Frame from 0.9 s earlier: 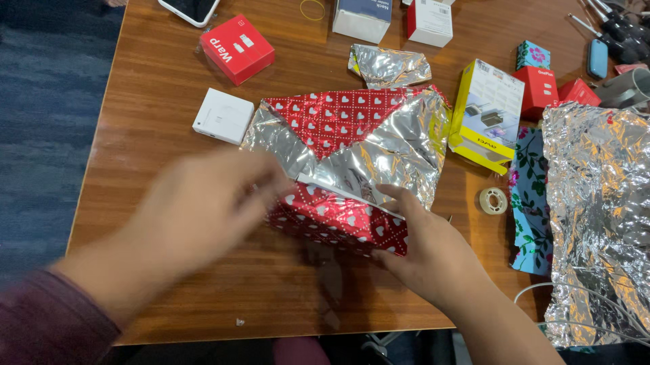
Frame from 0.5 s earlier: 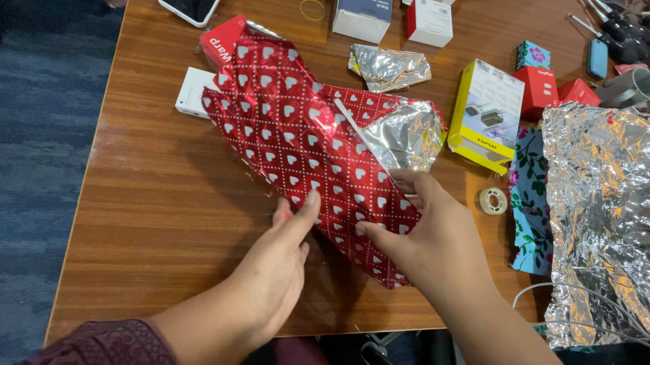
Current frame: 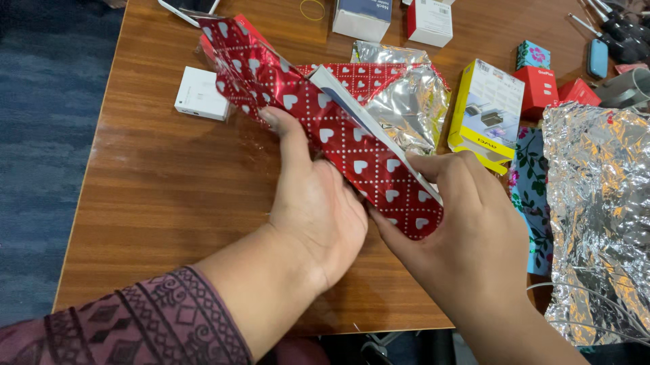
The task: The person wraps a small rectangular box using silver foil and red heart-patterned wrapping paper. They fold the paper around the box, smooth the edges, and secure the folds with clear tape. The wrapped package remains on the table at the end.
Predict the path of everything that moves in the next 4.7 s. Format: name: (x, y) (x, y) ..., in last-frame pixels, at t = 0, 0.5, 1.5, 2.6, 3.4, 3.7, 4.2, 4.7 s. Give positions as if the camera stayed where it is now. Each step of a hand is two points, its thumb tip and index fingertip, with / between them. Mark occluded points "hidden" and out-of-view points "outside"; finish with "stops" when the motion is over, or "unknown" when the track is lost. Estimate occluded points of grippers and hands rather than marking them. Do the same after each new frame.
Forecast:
red heart-patterned foil wrapping paper: (340, 137) (344, 130) (346, 155) (348, 150) (348, 135) (345, 135) (353, 149) (357, 159)
white and blue neck holder box: (371, 130) (348, 186) (373, 199) hidden hidden hidden hidden (348, 212)
left hand: (263, 105)/(367, 108) (204, 73)/(299, 103) (321, 225)/(336, 196) (324, 218)/(334, 188) (345, 201)/(346, 181) (340, 214)/(340, 188) (344, 251)/(334, 204) (358, 191)/(374, 180)
right hand: (378, 212)/(420, 170) (386, 259)/(385, 215) (458, 241)/(448, 210) (477, 191)/(457, 208) (417, 217)/(390, 201) (414, 204)/(398, 201) (381, 243)/(393, 177) (383, 249)/(375, 204)

